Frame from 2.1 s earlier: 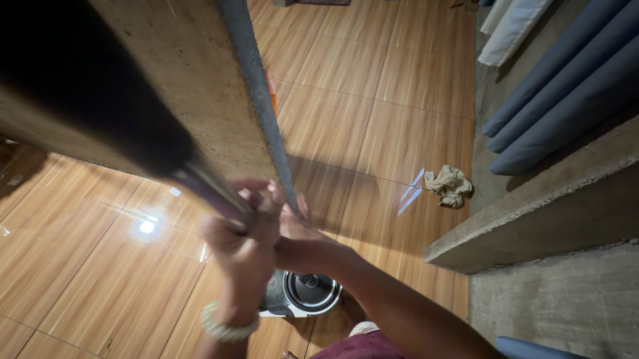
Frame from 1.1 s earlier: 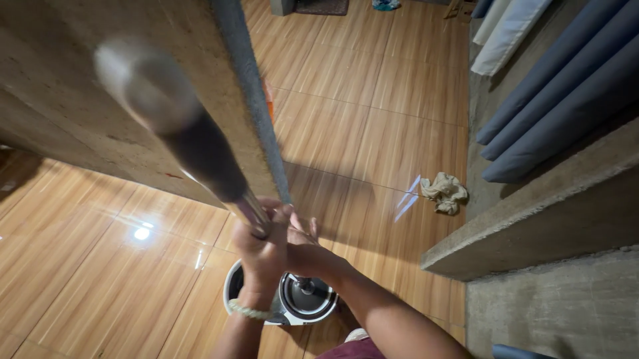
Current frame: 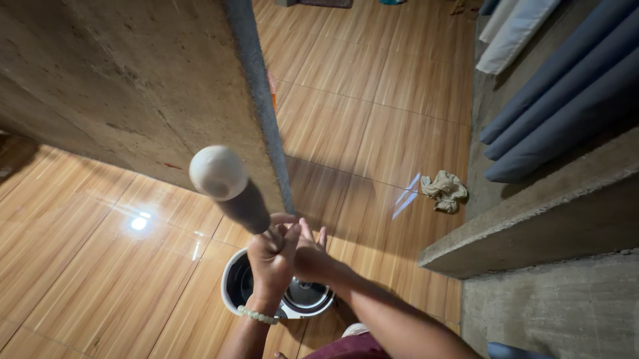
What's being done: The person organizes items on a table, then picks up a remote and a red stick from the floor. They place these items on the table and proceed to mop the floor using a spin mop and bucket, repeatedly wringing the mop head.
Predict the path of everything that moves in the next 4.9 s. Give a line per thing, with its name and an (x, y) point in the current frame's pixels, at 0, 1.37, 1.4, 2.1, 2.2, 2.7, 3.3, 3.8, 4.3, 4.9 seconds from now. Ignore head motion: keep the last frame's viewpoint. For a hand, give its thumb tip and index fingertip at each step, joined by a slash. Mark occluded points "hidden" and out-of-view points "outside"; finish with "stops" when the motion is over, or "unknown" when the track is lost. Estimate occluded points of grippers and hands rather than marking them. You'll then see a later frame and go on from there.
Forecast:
spin mop with steel handle and black grip: (275, 239) (226, 199) (234, 198) (246, 205) (239, 204) (288, 236) (280, 229) (244, 213) (285, 254) (269, 243)
left hand: (298, 229)/(294, 223) (284, 188)/(274, 178) (284, 186)/(275, 178) (294, 200)/(283, 185) (290, 196)/(277, 180) (311, 227)/(309, 222) (305, 220)/(299, 220) (298, 206)/(285, 191) (308, 241)/(304, 237) (297, 225)/(291, 227)
right hand: (271, 261)/(266, 234) (248, 253)/(244, 211) (249, 252)/(246, 212) (255, 263)/(249, 214) (248, 256)/(246, 215) (284, 263)/(280, 234) (280, 265)/(278, 242) (260, 269)/(257, 227) (276, 274)/(276, 250) (268, 277)/(263, 250)

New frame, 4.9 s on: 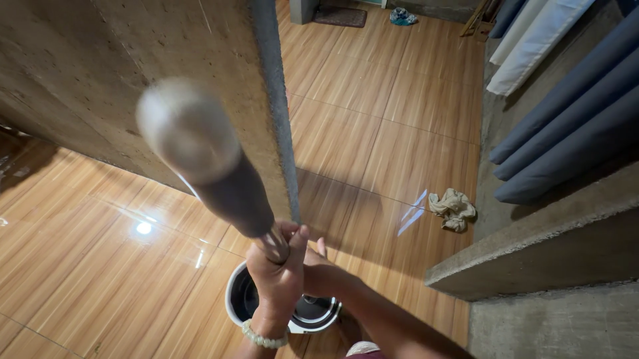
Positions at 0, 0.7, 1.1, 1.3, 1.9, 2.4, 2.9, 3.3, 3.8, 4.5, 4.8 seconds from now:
spin mop with steel handle and black grip: (274, 247) (242, 226) (285, 255) (289, 254) (278, 222) (293, 211) (285, 214) (307, 252) (297, 227) (274, 212) (271, 217)
left hand: (303, 231)/(298, 232) (291, 211)/(279, 199) (309, 244)/(304, 241) (316, 243)/(312, 237) (315, 217)/(309, 213) (329, 207)/(321, 199) (323, 211)/(317, 209) (333, 249)/(331, 250) (333, 218)/(328, 216) (321, 207)/(308, 190) (302, 208)/(296, 209)
right hand: (269, 282)/(266, 256) (252, 276)/(249, 235) (279, 279)/(276, 256) (280, 281)/(278, 262) (270, 273)/(269, 226) (290, 251)/(285, 215) (280, 251)/(281, 224) (297, 279)/(293, 251) (283, 265)/(277, 230) (266, 265)/(264, 213) (268, 264)/(269, 229)

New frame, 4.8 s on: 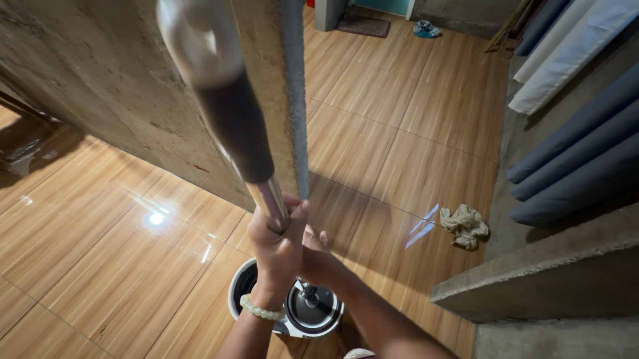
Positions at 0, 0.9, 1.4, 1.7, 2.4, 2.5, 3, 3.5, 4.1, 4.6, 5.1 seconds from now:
spin mop with steel handle and black grip: (275, 213) (274, 224) (272, 213) (274, 229) (301, 324) (299, 330) (322, 305) (319, 326) (297, 316) (294, 312) (270, 256)
left hand: (304, 205)/(298, 205) (304, 217)/(297, 215) (306, 210)/(298, 200) (307, 218)/(301, 219) (345, 284)/(336, 277) (348, 284)/(338, 277) (333, 275)/(325, 274) (299, 268)/(289, 271) (299, 291)/(290, 298) (280, 278)/(268, 282) (239, 209)/(243, 203)
right hand: (271, 260)/(273, 227) (268, 269)/(269, 244) (272, 266)/(273, 242) (269, 277)/(269, 248) (348, 317)/(339, 307) (352, 313)/(344, 308) (322, 320)/(321, 298) (294, 339)/(311, 325) (285, 329)/(298, 313) (275, 322)/(291, 314) (249, 282)/(259, 277)

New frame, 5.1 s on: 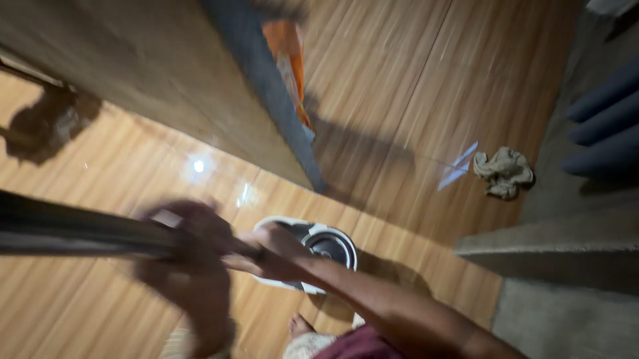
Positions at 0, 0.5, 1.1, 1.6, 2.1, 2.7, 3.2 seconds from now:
spin mop with steel handle and black grip: (235, 247) (235, 220) (201, 213) (218, 243) (226, 220) (248, 229) (228, 229)
left hand: (167, 220)/(174, 211) (257, 197)/(252, 199) (232, 187)/(221, 191) (187, 192)/(157, 189) (259, 198)/(249, 198) (276, 211)/(264, 211) (259, 208)/(247, 211)
right hand: (227, 266)/(240, 257) (262, 239)/(261, 238) (249, 244)/(258, 245) (232, 273)/(243, 248) (263, 254)/(260, 236) (276, 249)/(271, 229) (268, 253)/(268, 251)

